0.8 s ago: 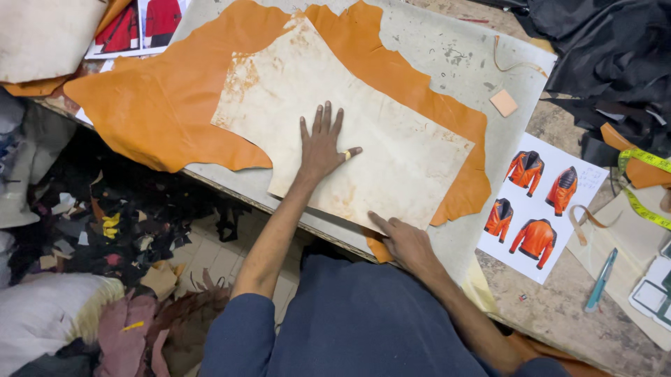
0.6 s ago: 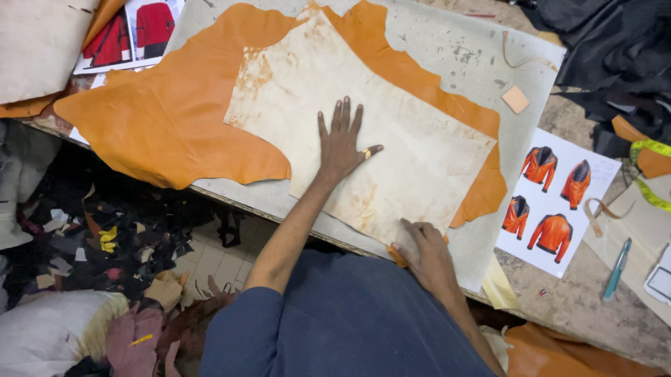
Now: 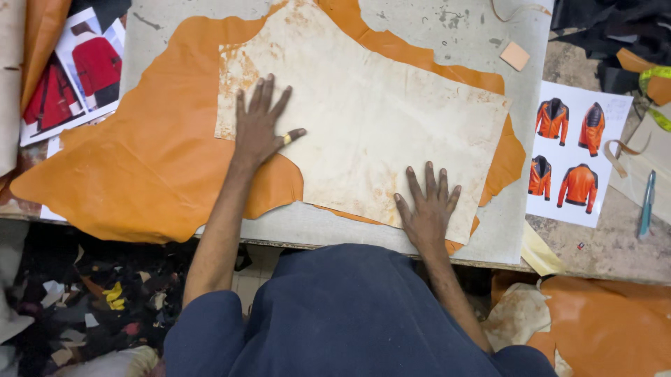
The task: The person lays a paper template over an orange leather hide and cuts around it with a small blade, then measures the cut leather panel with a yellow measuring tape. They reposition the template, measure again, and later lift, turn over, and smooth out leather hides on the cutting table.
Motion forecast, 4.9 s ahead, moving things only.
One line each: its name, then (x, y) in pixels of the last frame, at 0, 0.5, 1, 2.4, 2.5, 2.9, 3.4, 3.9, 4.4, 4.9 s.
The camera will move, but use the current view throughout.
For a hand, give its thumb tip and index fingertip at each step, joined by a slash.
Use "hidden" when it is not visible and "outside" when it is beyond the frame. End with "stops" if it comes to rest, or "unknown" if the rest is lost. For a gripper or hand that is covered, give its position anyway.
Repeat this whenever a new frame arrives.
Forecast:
cream stained pattern template: (362, 120) (357, 123) (368, 124) (362, 107) (354, 127) (339, 118) (325, 116) (243, 122) (254, 116) (304, 111)
left hand: (309, 134)/(292, 87) (299, 129)/(278, 87) (310, 147)/(286, 115) (388, 145)/(395, 95) (357, 126)/(374, 87) (269, 237)/(265, 248) (248, 198)/(232, 183) (133, 157)/(72, 136) (153, 156)/(129, 140) (244, 127)/(206, 95)
right hand: (395, 196)/(408, 170) (396, 197)/(410, 170) (401, 192)/(414, 166) (312, 206)/(307, 184) (305, 196)/(301, 166) (353, 131)/(339, 105) (328, 113)/(331, 79) (285, 134)/(278, 104) (293, 126)/(289, 90) (345, 141)/(358, 106)

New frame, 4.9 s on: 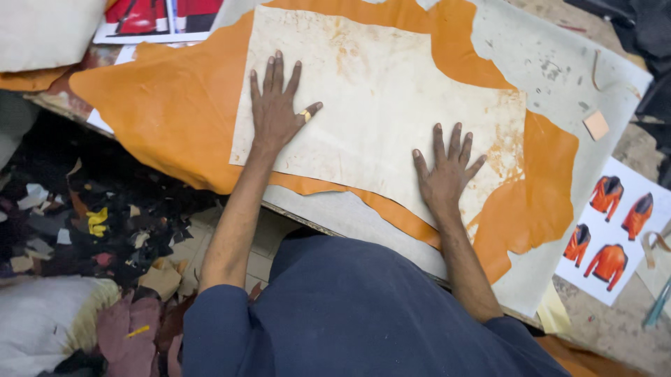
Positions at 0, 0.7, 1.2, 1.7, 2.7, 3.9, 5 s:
cream stained pattern template: (383, 110) (370, 121) (372, 116) (399, 127) (427, 139) (411, 137) (413, 136)
left hand: (320, 105)/(296, 61) (327, 131)/(309, 88) (426, 151)/(429, 96) (479, 215)/(506, 165) (321, 98)/(356, 84) (374, 178)/(367, 135) (375, 176)/(368, 137)
right hand: (412, 152)/(437, 124) (528, 211)/(531, 195) (528, 276)/(531, 265) (526, 277)/(536, 271) (547, 294)/(564, 286) (480, 262)/(500, 225) (476, 181)/(516, 168)

